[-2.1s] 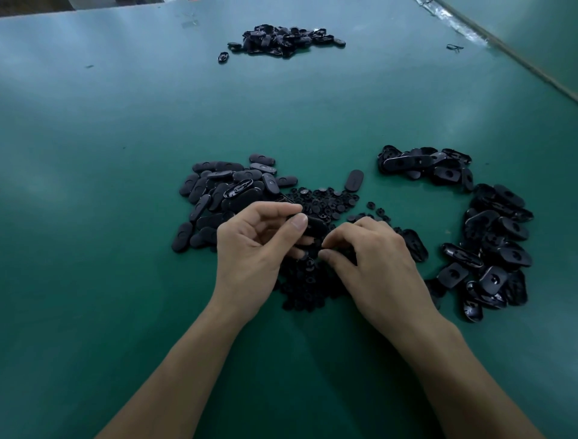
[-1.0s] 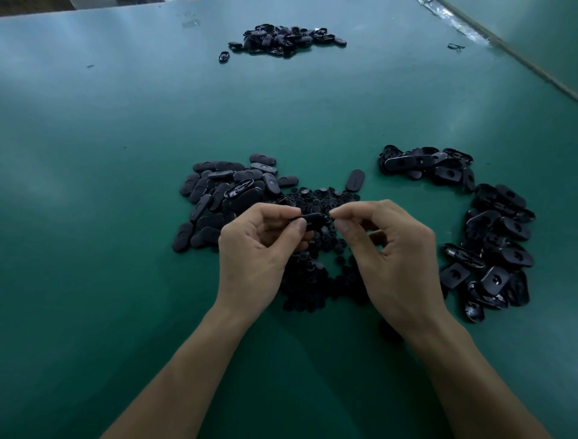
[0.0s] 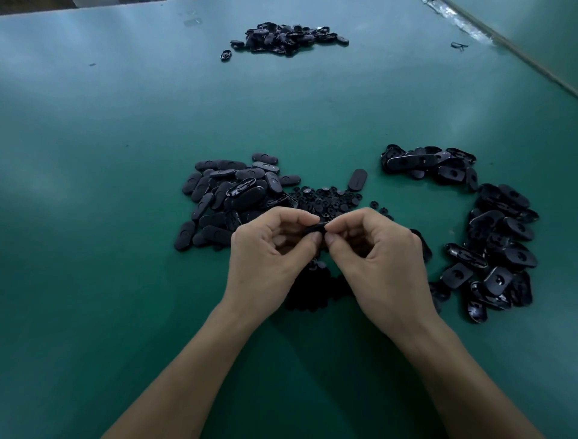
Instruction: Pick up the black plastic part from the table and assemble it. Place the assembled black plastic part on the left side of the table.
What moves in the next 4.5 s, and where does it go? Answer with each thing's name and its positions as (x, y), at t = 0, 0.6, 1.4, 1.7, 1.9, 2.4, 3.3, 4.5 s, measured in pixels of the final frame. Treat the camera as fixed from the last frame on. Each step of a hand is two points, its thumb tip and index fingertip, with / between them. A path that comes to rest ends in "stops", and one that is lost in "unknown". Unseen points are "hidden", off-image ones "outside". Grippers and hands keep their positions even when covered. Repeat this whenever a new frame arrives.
black oval plastic shell: (316, 230) (316, 233) (317, 231) (321, 230) (321, 230) (321, 231) (265, 186) hidden
left hand: (317, 237)/(318, 221) (321, 242)/(322, 224) (322, 238)/(321, 221) (318, 239)/(317, 222) (324, 238)/(319, 219) (321, 240)/(320, 219) (276, 206)/(258, 176) (306, 220)/(298, 194)
right hand: (326, 235)/(324, 232) (329, 236)/(322, 233) (330, 234)/(326, 220) (330, 236)/(325, 218) (327, 237)/(327, 224) (328, 236)/(327, 234) (385, 206)/(386, 172) (355, 185)/(351, 174)

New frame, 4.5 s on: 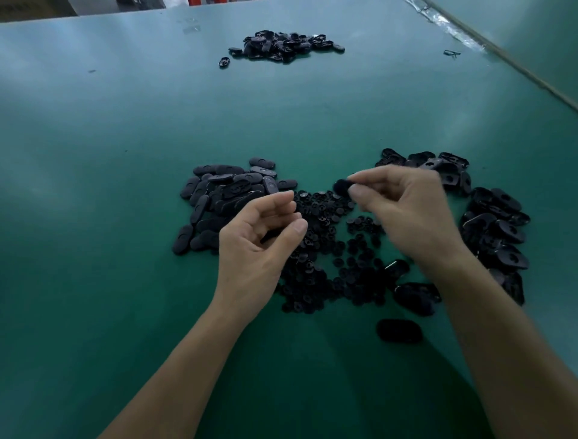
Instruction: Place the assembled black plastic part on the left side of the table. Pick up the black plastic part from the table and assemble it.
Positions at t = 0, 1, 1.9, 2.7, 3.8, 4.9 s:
black oval plastic shell: (346, 188) (301, 217) (308, 222) (310, 227) (309, 228) (284, 210)
left hand: (302, 224)/(294, 199) (285, 217)/(292, 206) (298, 227)/(299, 209) (311, 241)/(312, 220) (309, 235)/(304, 217) (283, 218)/(280, 200)
right hand: (350, 190)/(346, 179) (323, 236)/(325, 232) (324, 223)/(317, 208) (316, 231)/(315, 228) (315, 236)/(313, 223) (389, 200)/(381, 176)

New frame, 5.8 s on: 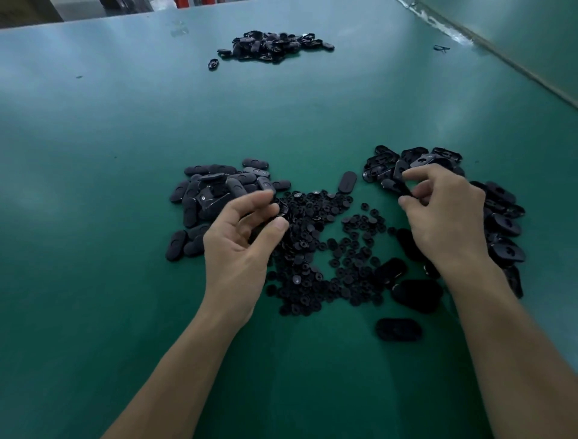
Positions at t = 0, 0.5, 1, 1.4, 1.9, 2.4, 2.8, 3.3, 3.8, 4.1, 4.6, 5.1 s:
black oval plastic shell: (404, 187) (314, 227) (301, 220) (292, 223) (302, 224) (301, 226) (296, 220) (305, 224) (304, 232) (304, 231) (289, 230) (301, 230)
left hand: (283, 221)/(272, 195) (310, 235)/(306, 212) (287, 222)/(290, 209) (300, 227)/(286, 216) (299, 224)/(293, 215) (290, 221)/(284, 215) (290, 223)/(289, 211) (295, 228)/(296, 214) (308, 243)/(309, 220) (307, 242)/(308, 219) (299, 233)/(298, 217) (307, 239)/(299, 214)
right hand: (401, 197)/(402, 173) (325, 225)/(323, 196) (323, 234)/(321, 221) (317, 242)/(322, 238) (322, 225)/(321, 221) (320, 219)/(322, 219) (327, 221)/(328, 216) (322, 221)/(315, 211) (313, 231)/(312, 229) (312, 235)/(311, 233) (305, 238)/(296, 224) (312, 235)/(308, 223)

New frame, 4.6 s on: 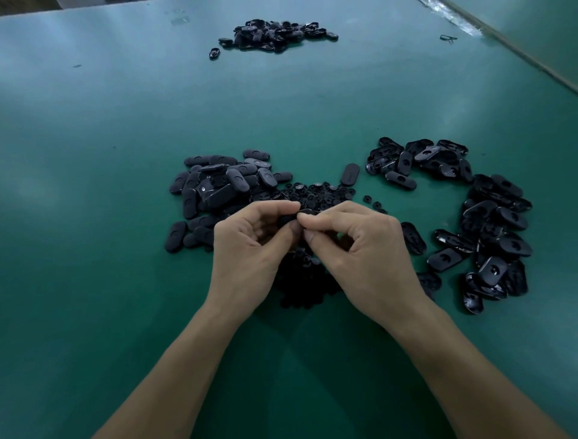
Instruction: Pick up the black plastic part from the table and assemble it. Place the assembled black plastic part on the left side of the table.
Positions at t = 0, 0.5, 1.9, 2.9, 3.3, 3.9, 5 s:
black oval plastic shell: (291, 221) (303, 220) (279, 201) hidden hidden hidden hidden
black oval plastic shell: (400, 180) (400, 180) hidden (317, 212) (306, 213) (277, 205) (292, 203)
left hand: (300, 224)/(300, 207) (309, 230)/(301, 204) (280, 207)/(278, 191) (297, 212)/(286, 182) (298, 216)/(300, 203) (286, 209)/(282, 185) (292, 214)/(290, 193)
right hand: (307, 229)/(298, 215) (314, 226)/(311, 214) (383, 195)/(393, 166) (327, 212)/(328, 195) (318, 213)/(316, 210) (317, 229)/(319, 217) (321, 218)/(312, 211)

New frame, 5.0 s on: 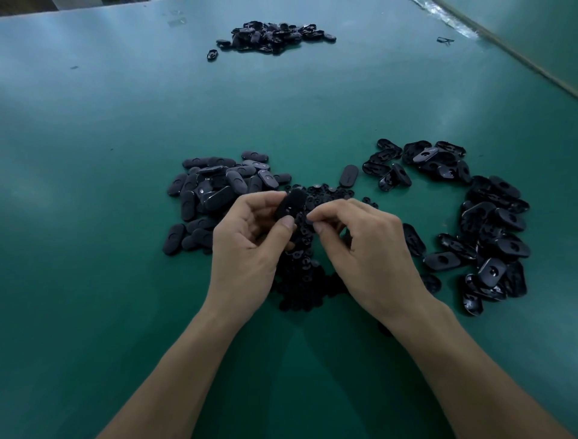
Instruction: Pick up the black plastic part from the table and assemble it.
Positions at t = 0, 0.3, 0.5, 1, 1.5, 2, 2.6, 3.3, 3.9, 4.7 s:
black oval plastic shell: (291, 205) (300, 211) (303, 214) (303, 219) (305, 220) (296, 220) (301, 223) (304, 224) (299, 220) (237, 187)
left hand: (290, 217)/(288, 195) (297, 220)/(299, 206) (298, 223)/(303, 209) (301, 229)/(306, 212) (304, 231)/(307, 212) (300, 227)/(303, 211) (303, 229)/(297, 206) (305, 232)/(300, 212) (300, 225)/(294, 205) (270, 208)/(218, 174)
right hand: (319, 220)/(311, 213) (309, 224)/(302, 217) (310, 225)/(303, 216) (311, 224)/(310, 219) (316, 222)/(310, 220) (310, 226)/(299, 214) (314, 226)/(304, 205) (312, 230)/(310, 223) (313, 222)/(306, 213) (417, 160)/(411, 154)

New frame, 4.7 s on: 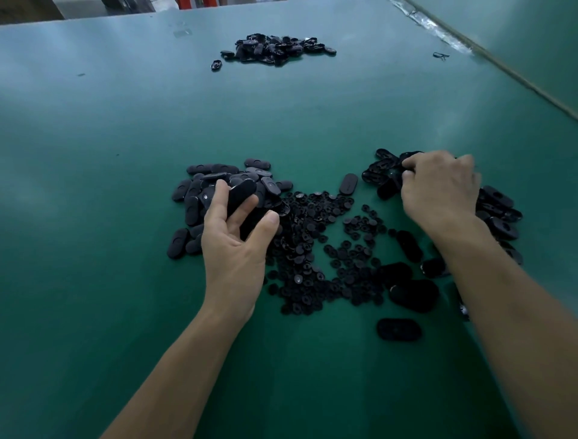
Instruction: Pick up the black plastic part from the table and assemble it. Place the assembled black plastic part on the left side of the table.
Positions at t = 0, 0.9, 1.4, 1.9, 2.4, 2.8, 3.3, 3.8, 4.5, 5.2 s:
black oval plastic shell: hidden (316, 211) (297, 225) (304, 219) (291, 213) (290, 213) (296, 216) (292, 224) (290, 220) (296, 224)
left hand: (271, 214)/(221, 180) (301, 224)/(292, 190) (291, 222)/(289, 215) (290, 220)/(294, 211) (278, 215)/(282, 206) (279, 215)/(280, 205) (286, 221)/(287, 208) (298, 231)/(297, 217) (292, 229)/(291, 213) (298, 232)/(288, 210)
right hand: (413, 170)/(408, 163) (313, 211)/(311, 187) (306, 226)/(303, 219) (318, 206)/(314, 198) (308, 232)/(306, 229) (309, 229)/(318, 232) (321, 207)/(315, 200) (304, 224)/(299, 217) (304, 227)/(293, 219) (305, 229)/(303, 219)

